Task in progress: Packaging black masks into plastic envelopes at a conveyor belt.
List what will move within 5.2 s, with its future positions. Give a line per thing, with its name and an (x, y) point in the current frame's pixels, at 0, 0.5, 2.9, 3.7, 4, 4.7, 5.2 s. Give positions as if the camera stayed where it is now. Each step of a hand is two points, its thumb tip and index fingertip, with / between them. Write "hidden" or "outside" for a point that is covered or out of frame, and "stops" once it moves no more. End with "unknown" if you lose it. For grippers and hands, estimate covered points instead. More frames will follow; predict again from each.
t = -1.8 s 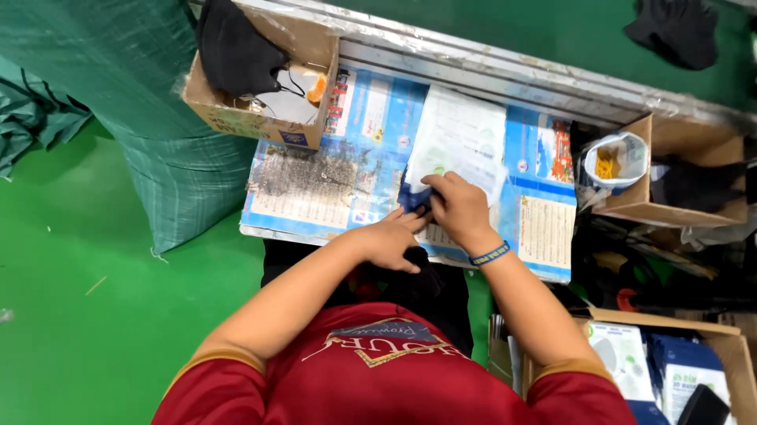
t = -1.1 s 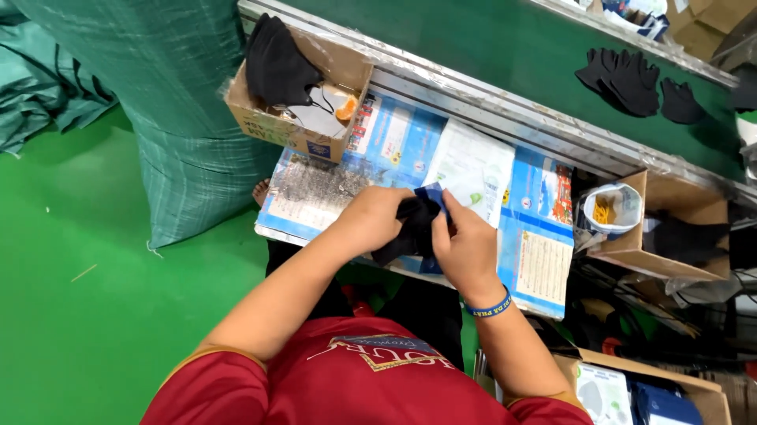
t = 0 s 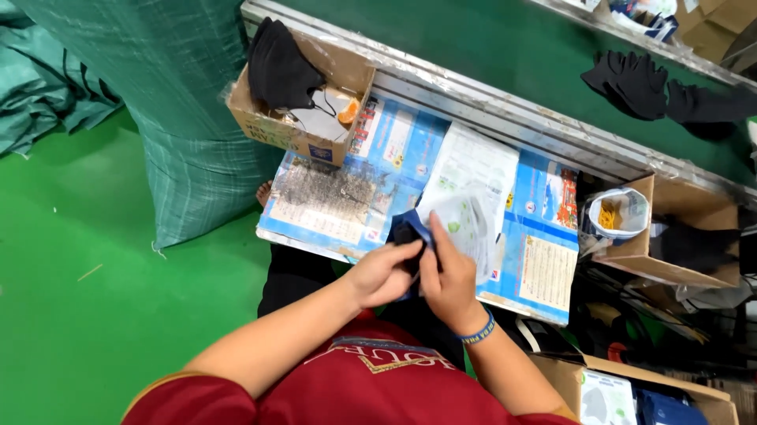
white and blue plastic envelope: (457, 233) (441, 313) hidden hidden hidden hidden hidden
bunch of black masks: (628, 85) (628, 85) (628, 85) (628, 85) (628, 85) (450, 55) (456, 92)
left hand: (413, 242)/(427, 230) (417, 317)/(422, 313) (356, 214)/(351, 194) (354, 217)/(352, 197) (349, 219)/(347, 202) (439, 56)/(411, 55) (461, 94)/(439, 45)
right hand: (416, 260)/(416, 227) (438, 297)/(434, 279) unknown

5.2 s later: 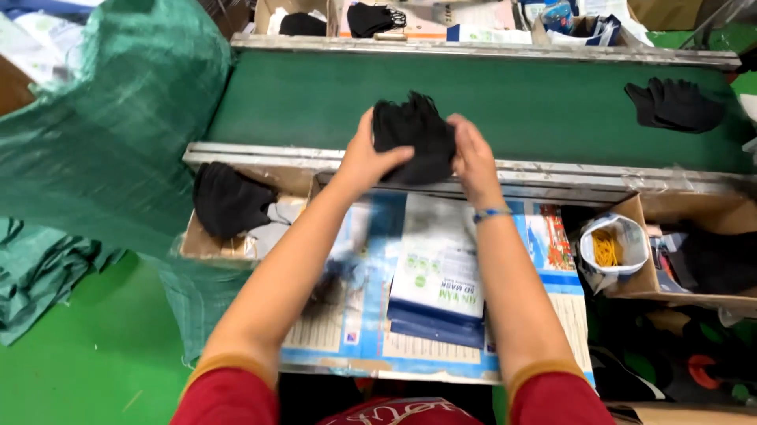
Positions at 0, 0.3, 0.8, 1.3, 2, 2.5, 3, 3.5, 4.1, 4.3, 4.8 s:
bunch of black masks: (414, 142) (363, 295) (346, 364) (350, 397) (417, 420) (403, 412) (377, 351) (359, 334) hidden hidden hidden
white and blue plastic envelope: (438, 266) (438, 266) (438, 266) (438, 266) (452, 257) (442, 310) (445, 292) (426, 310) (430, 422) (429, 399) (433, 408)
left hand: (410, 156)/(378, 111) (367, 301)/(351, 236) (371, 355)/(355, 305) (357, 376)/(359, 326) (424, 390)/(430, 368) (406, 386)/(426, 357) (391, 308)/(393, 288) (395, 334)/(407, 316) outside (411, 406)/(407, 396) (407, 408)/(399, 397)
right hand: (449, 143)/(454, 127) (393, 308)/(389, 273) (364, 349)/(366, 312) (375, 380)/(373, 347) (451, 315)/(450, 305) (455, 296)/(438, 287) (414, 316)/(413, 288) (393, 354)/(389, 318) outside/(427, 410) (425, 406)/(418, 382) (472, 372)/(465, 365)

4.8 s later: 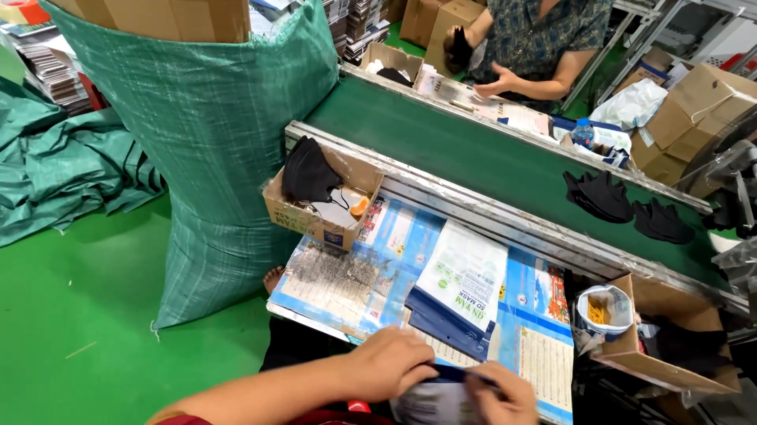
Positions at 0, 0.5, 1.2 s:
bunch of black masks: (598, 196) (598, 196) (574, 206)
left hand: (429, 374)/(422, 366) (342, 154)/(343, 126) (321, 345)/(325, 332)
right hand: (472, 385)/(467, 378) (505, 328)/(507, 310) (570, 224)/(588, 224)

